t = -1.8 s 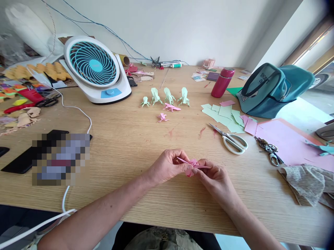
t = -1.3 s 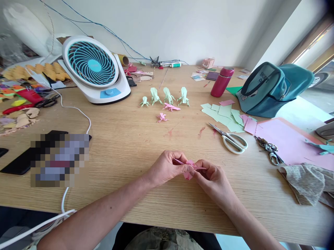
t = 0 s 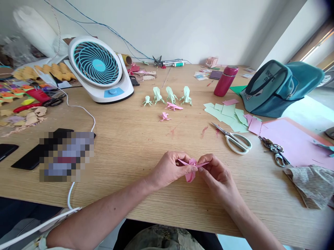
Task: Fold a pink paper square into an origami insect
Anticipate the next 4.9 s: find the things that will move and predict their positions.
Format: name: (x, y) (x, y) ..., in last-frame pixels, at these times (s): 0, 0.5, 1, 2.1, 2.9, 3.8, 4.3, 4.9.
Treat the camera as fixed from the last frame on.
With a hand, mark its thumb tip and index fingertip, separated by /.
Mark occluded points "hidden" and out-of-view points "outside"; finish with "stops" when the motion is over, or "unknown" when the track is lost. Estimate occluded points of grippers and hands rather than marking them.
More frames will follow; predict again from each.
left hand: (203, 169)/(195, 172) (202, 180)/(193, 173) (199, 178)/(192, 178) (199, 179)/(191, 175) (199, 175)/(193, 171) (195, 170)/(196, 172) (195, 169)/(198, 170) (194, 171)/(194, 172)
right hand: (199, 166)/(199, 167) (199, 171)/(199, 171) (199, 171)/(197, 169) (197, 172)/(198, 172) (199, 172)/(198, 175) (198, 166)/(199, 175) (198, 166)/(198, 173) (198, 170)/(197, 177)

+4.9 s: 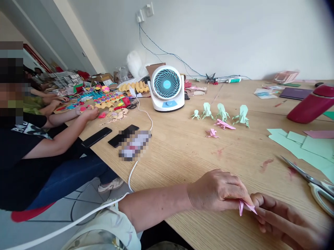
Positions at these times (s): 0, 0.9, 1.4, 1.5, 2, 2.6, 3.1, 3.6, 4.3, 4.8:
pink folded paper origami: (247, 206) (248, 201) (247, 202) (247, 202) (247, 202) (246, 202) (243, 200) stops
left hand: (252, 209)/(249, 210) (258, 209)/(256, 208) (259, 210)/(256, 208) (259, 211)/(256, 209) (261, 211)/(256, 210) (259, 211)/(254, 209) (256, 209)/(253, 208) (257, 209)/(252, 206) (258, 211)/(255, 208) (258, 210)/(252, 207)
right hand: (257, 211)/(252, 219) (260, 207)/(258, 213) (258, 207)/(258, 215) (260, 208)/(259, 214) (260, 208)/(258, 213) (259, 208)/(255, 213) (252, 208)/(252, 211) (252, 205)/(253, 213) stops

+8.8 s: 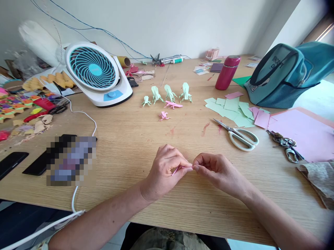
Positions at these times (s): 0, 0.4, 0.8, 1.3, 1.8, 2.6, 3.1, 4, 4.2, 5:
pink folded paper origami: (184, 168) (184, 168) (184, 168) (191, 169) (191, 169) (192, 169) hidden hidden hidden hidden
left hand: (193, 166)/(189, 169) (193, 166)/(189, 169) (196, 173)/(194, 165) (191, 167)/(193, 169) (193, 167)/(194, 169) (190, 166)/(190, 170) stops

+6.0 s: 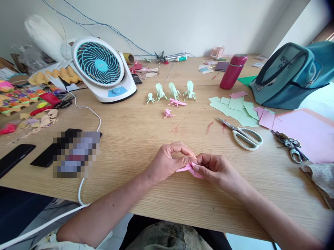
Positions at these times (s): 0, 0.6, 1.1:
pink folded paper origami: (191, 169) (194, 160) (194, 156)
left hand: (196, 158)/(194, 163) (187, 147)/(194, 147) (199, 157)/(195, 158)
right hand: (190, 169)/(194, 174) (196, 160)/(199, 166) (198, 158)/(200, 161)

